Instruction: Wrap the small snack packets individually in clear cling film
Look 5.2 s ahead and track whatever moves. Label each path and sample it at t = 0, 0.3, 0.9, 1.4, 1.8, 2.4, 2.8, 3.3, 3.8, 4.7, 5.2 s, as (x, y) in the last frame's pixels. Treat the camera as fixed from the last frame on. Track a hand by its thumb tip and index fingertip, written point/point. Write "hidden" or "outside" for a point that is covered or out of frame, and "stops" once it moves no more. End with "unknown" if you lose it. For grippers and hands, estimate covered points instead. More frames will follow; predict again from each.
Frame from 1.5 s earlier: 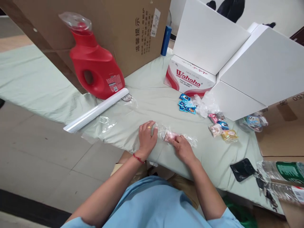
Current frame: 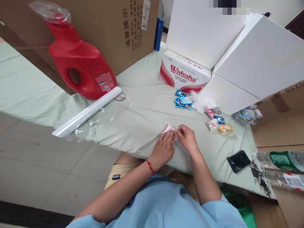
pink snack packet: (168, 130) (164, 129) (196, 133) (211, 134) (221, 135) stops
clear cling film sheet: (170, 130) (164, 129) (196, 133) (210, 134) (221, 135) stops
clear cling film sheet: hidden hidden hidden hidden hidden (198, 101) (182, 123) (175, 128) (171, 125) (177, 122) (173, 125)
left hand: (172, 147)/(175, 135) (160, 151)/(167, 142) (156, 140)/(159, 139) (156, 139)/(160, 138) (156, 140)/(160, 138) (156, 140)/(160, 139) (155, 139)/(158, 138) (167, 121)/(167, 124) (162, 123)/(160, 128) (161, 128)/(154, 124) (152, 130)/(150, 126)
right hand: (177, 130)/(176, 132) (161, 129)/(168, 128) (201, 133)/(201, 129) unknown

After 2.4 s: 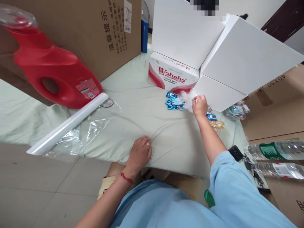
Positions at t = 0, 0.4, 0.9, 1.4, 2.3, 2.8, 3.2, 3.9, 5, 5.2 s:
clear cling film sheet: (189, 101) (174, 125) (168, 132) (163, 128) (169, 124) (165, 128) (157, 127) (162, 125) (159, 133) (161, 132)
left hand: (149, 145)/(153, 144) (147, 144)/(151, 143) (158, 125)/(159, 127) (153, 127)/(152, 132) (153, 132)/(145, 129) (143, 135)/(141, 132) (143, 132)/(140, 123) (160, 135)/(162, 132) (145, 153)/(151, 154) (143, 150)/(151, 147)
right hand: (194, 101)/(194, 100) (182, 125)/(183, 125) (177, 134)/(174, 139) (173, 136)/(168, 142) (185, 128)/(184, 127) (185, 129)/(184, 132) (181, 131)/(177, 119) (176, 130)/(175, 128) (158, 135)/(157, 137) (173, 145)/(171, 145)

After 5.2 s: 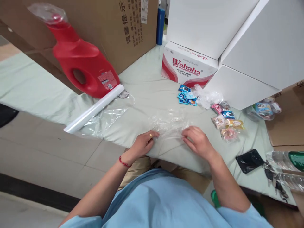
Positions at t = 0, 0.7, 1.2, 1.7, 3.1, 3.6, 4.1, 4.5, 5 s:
clear cling film sheet: (170, 125) (169, 125) (177, 136) (173, 138) (168, 141) (168, 143) (170, 138) stops
left hand: (152, 141)/(160, 138) (155, 143)/(159, 144) (157, 138)/(154, 143) (156, 145)/(154, 146) (142, 155)/(142, 151) unknown
right hand: (182, 139)/(179, 139) (187, 128)/(180, 120) (187, 175)/(182, 171) (170, 138)/(165, 138) (156, 130)/(161, 114) (154, 131)/(160, 114) (160, 128)/(159, 116) (177, 105)/(174, 106) (181, 92)/(185, 87)

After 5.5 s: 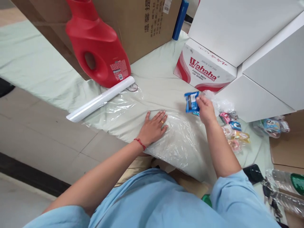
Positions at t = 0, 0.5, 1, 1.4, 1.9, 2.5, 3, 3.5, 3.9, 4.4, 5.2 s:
dark blue snack packet: (187, 105) (176, 135) (176, 141) (168, 146) (168, 146) (168, 146) (168, 146) (168, 146) (168, 146) (168, 143) (173, 130)
light blue snack packet: (208, 109) (208, 109) (208, 109) (199, 107) (180, 122) (176, 128) (170, 142) (172, 143) (172, 144) (177, 141) (179, 130)

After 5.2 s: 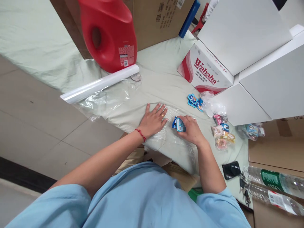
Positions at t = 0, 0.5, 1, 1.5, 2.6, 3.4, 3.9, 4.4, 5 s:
dark blue snack packet: (177, 124) (169, 122) (169, 123) (168, 123) (171, 125) (171, 125) (170, 125) (174, 128) (177, 130)
light blue snack packet: (181, 125) (175, 120) (174, 125) (170, 124) (182, 130) (178, 129) (171, 124) (176, 129) (180, 130)
left hand: (167, 119)/(169, 110) (165, 117)/(168, 109) (165, 117)/(167, 109) (165, 117)/(167, 110) (144, 134)/(161, 128) (152, 133)/(151, 136) (152, 134)/(151, 136) (152, 133)/(151, 135) (148, 135)/(153, 134)
right hand: (176, 130)/(176, 118) (166, 124)/(174, 111) (171, 131)/(174, 117) (169, 130)/(168, 119) (183, 153)/(184, 137) (175, 136)/(177, 122) (170, 131)/(170, 119) (177, 135)/(175, 124) (177, 136)/(179, 123)

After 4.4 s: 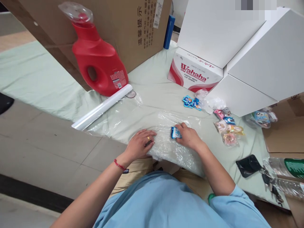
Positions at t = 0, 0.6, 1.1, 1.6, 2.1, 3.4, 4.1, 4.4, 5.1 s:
clear cling film sheet: (175, 139) (175, 139) (175, 139) (175, 139) (175, 139) (183, 133) (185, 135) (186, 135) (175, 125)
dark blue snack packet: (174, 132) (176, 133) (177, 133) (177, 133) (177, 133) (177, 133) (180, 136) (181, 136) (177, 134)
light blue snack packet: (177, 132) (180, 133) (185, 135) (184, 135) (179, 133) (177, 132) (181, 133) (181, 133) (179, 129)
left hand: (153, 142)/(153, 143) (150, 144)/(155, 142) (150, 151)/(156, 151) (151, 144)/(156, 144) (154, 145)/(154, 147) (168, 145)/(174, 142) (178, 135)/(180, 131) (179, 136)/(183, 131) (173, 121)/(171, 123)
right hand: (178, 138)/(175, 128) (178, 140)/(177, 126) (191, 168)/(189, 159) (189, 142)/(185, 129) (179, 141)/(178, 129) (178, 134)/(180, 131) (191, 120)/(193, 117) (190, 124)/(190, 126) (180, 138)/(175, 128)

